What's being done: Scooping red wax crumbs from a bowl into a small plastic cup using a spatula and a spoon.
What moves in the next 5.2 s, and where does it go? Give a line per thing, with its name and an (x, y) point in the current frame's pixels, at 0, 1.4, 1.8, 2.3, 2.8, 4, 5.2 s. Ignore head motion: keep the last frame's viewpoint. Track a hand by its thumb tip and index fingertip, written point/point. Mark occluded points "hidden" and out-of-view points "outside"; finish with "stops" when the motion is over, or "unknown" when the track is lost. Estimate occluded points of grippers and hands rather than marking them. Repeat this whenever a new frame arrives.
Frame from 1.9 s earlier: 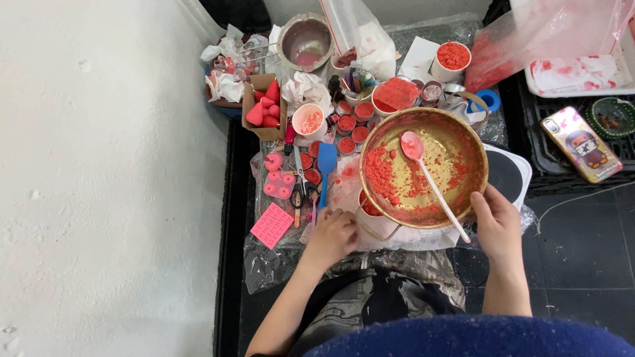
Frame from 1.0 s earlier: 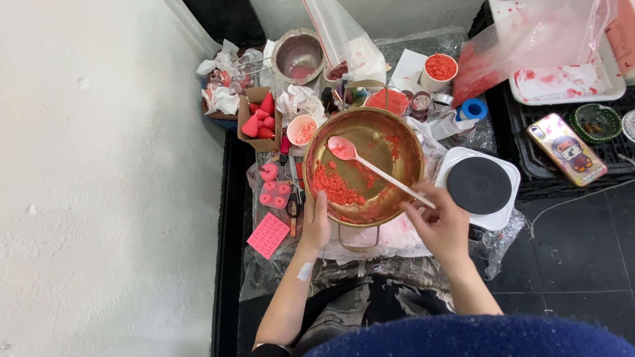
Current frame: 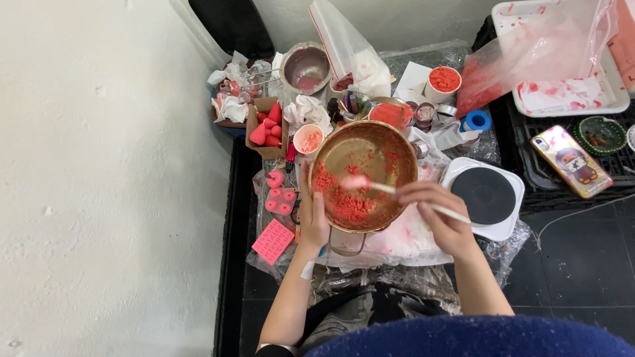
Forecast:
brass pan with handles: (363, 177) (358, 176) (357, 175) (361, 174) (341, 177) (343, 177) (353, 179)
long pink-stained plastic spoon: (399, 192) (424, 203) (412, 217) (396, 219) (415, 210) (412, 188) (383, 179)
left hand: (316, 190)/(302, 162) (316, 188)/(300, 160) (318, 184)/(300, 159) (324, 185)/(308, 161) (303, 189)/(293, 167) (303, 191)/(289, 166) (309, 192)/(295, 164)
right hand: (417, 205)/(402, 205) (447, 213)/(432, 216) (435, 220)/(424, 231) (425, 210)/(411, 228) (451, 202)/(433, 217) (426, 202)/(417, 194) (394, 191)/(382, 184)

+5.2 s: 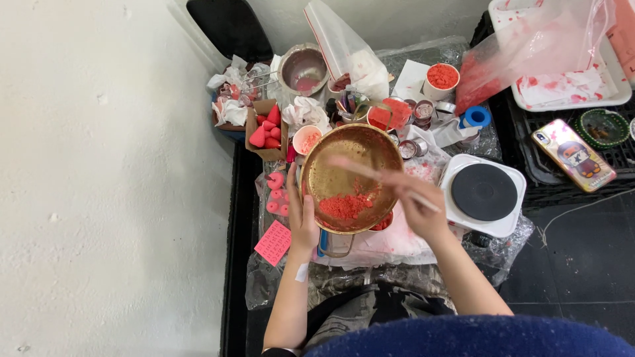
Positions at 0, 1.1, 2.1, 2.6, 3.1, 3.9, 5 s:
brass pan with handles: (351, 178) (344, 171) (348, 174) (339, 172) stops
long pink-stained plastic spoon: (381, 178) (382, 217) (376, 221) (382, 208) (388, 211) (408, 185) (408, 211)
left hand: (308, 193)/(293, 165) (299, 188)/(281, 163) (307, 189)/(285, 163) (301, 189)/(278, 165) (305, 187)/(283, 162) (303, 190)/(280, 165) (307, 190)/(280, 167)
right hand: (392, 189)/(380, 182) (399, 228)/(390, 228) (393, 238)/(382, 233) (395, 221)/(385, 217) (404, 224)/(391, 222) (426, 201)/(414, 193) (430, 209)/(416, 210)

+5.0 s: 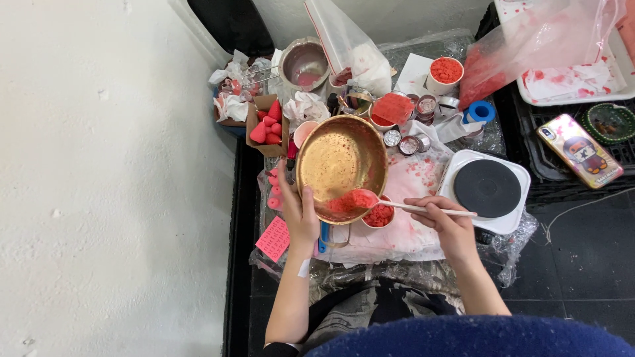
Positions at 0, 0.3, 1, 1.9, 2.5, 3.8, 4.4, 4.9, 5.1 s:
brass pan with handles: (341, 169) (331, 168) (328, 167) (347, 167) (347, 168) (333, 167) (347, 168) (343, 166) (341, 168)
long pink-stained plastic spoon: (409, 206) (423, 208) (417, 219) (391, 214) (399, 207) (417, 207) (398, 202) (388, 209) (384, 213)
left hand: (307, 185)/(280, 162) (297, 185)/(272, 164) (296, 184)/(270, 164) (319, 180)/(284, 157) (311, 183)/(281, 160) (299, 186)/(271, 164) (321, 190)/(283, 164) stops
right hand: (431, 204)/(417, 205) (449, 208)/(436, 206) (433, 234)/(423, 230) (408, 224)/(397, 223) (423, 208)/(413, 208) (433, 219)/(424, 214) (416, 212)/(402, 208) (409, 216)/(396, 215) (405, 219)/(392, 218)

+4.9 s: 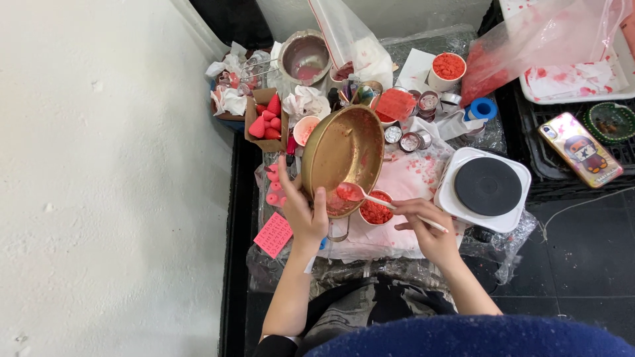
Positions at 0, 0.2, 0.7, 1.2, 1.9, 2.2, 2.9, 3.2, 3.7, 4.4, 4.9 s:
brass pan with handles: (342, 162) (341, 164) (343, 165) (338, 162) (337, 164) (339, 163) (351, 166) (351, 162) (354, 162) (376, 154) (354, 157)
long pink-stained plastic spoon: (387, 205) (383, 209) (375, 209) (371, 207) (427, 220) (423, 222) (399, 208) (387, 216) (384, 213) (418, 206) (429, 209)
left hand: (319, 186)/(279, 157) (319, 184)/(280, 156) (317, 184)/(281, 156) (308, 184)/(275, 160) (308, 187)/(275, 161) (309, 188)/(277, 160) (325, 192)/(289, 161) (331, 188)/(292, 157) (325, 184)/(292, 156) (350, 181)/(317, 146) (327, 185)/(292, 155)
right hand: (408, 213)/(395, 211) (403, 215)/(390, 215) (396, 210)/(386, 212) (395, 207)/(388, 205) (441, 229)/(437, 223) (439, 234)/(433, 231) (416, 216)/(409, 214) (405, 220)/(398, 219) (407, 215)/(401, 214) (443, 212)/(437, 211) (452, 221)/(447, 221)

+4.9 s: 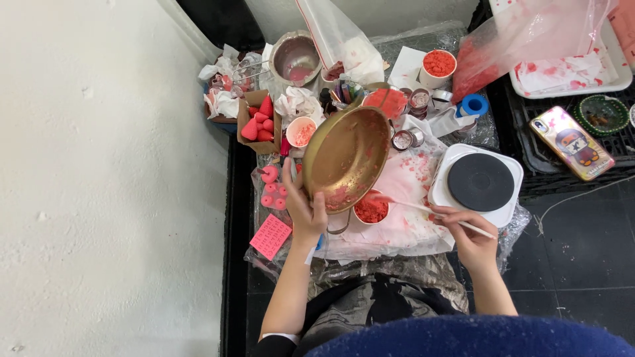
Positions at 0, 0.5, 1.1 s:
brass pan with handles: (347, 160) (322, 165) (331, 176)
long pink-stained plastic spoon: (425, 208) (428, 206) (379, 195)
left hand: (321, 188)/(286, 160) (290, 193)/(263, 170) (288, 193)/(275, 173)
right hand: (448, 220)/(443, 220) (445, 215)/(440, 213) (393, 207)/(393, 188)

